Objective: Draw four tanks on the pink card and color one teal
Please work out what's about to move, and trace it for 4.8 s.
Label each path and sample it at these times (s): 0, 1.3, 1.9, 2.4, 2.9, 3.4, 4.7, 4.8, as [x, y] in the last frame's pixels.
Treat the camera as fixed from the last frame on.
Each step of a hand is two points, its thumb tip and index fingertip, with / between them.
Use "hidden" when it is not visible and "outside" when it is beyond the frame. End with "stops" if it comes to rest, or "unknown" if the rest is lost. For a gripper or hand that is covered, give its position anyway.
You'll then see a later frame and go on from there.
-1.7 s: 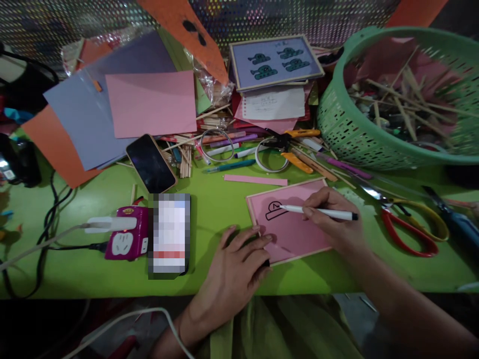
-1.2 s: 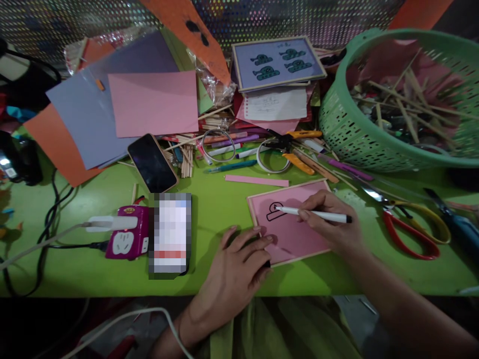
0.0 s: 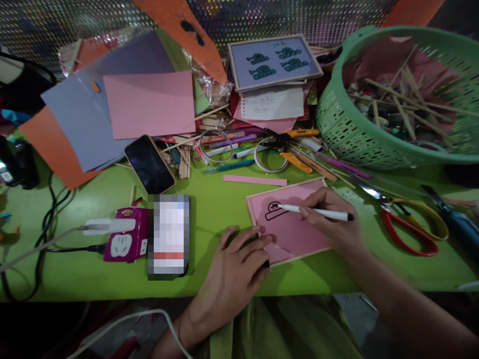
white marker with black end: [316, 211] [313, 214] [312, 214] [319, 214] [318, 213] [319, 213] [324, 204] [324, 201]
right hand: [294, 208]/[307, 211] [293, 211]/[304, 215] [291, 211]/[302, 214] [300, 210]/[309, 214] [298, 210]/[309, 213] [297, 209]/[309, 214] [308, 198]/[312, 198] [310, 199]/[313, 196]

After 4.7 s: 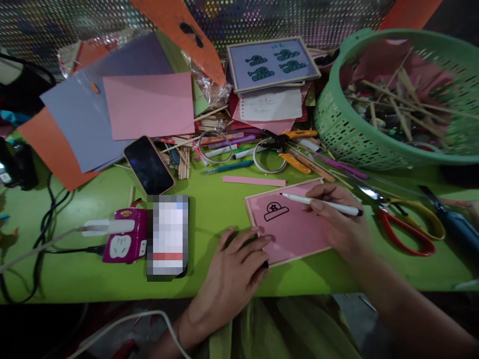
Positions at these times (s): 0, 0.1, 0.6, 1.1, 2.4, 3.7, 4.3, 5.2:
white marker with black end: [322, 203] [322, 201] [318, 203] [316, 206] [308, 206] [309, 215] [308, 214] [315, 210]
left hand: [268, 264]/[272, 261] [268, 265]/[272, 262] [267, 266]/[269, 259] [297, 294]/[289, 278] [310, 305]/[319, 303] stops
right hand: [306, 198]/[310, 198] [309, 199]/[311, 196] [309, 202]/[306, 198] [305, 205]/[304, 200] [289, 206]/[298, 204] [288, 213]/[299, 215] [285, 215]/[296, 215] [292, 208]/[304, 212]

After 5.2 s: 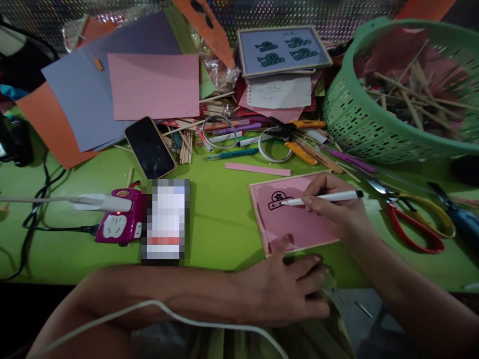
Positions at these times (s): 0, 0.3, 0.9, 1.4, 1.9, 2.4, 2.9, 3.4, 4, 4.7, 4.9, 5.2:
white marker with black end: [321, 198] [321, 199] [320, 200] [324, 196] [322, 196] [323, 196] [327, 193] [327, 193] [328, 193] [310, 189] stops
right hand: [296, 196]/[308, 201] [294, 198]/[306, 202] [294, 199]/[307, 203] [299, 194]/[312, 197] [298, 195]/[311, 199] [299, 195]/[311, 198] [306, 192]/[317, 197] [306, 192]/[316, 196] [305, 189]/[317, 195] [289, 192]/[297, 189] stops

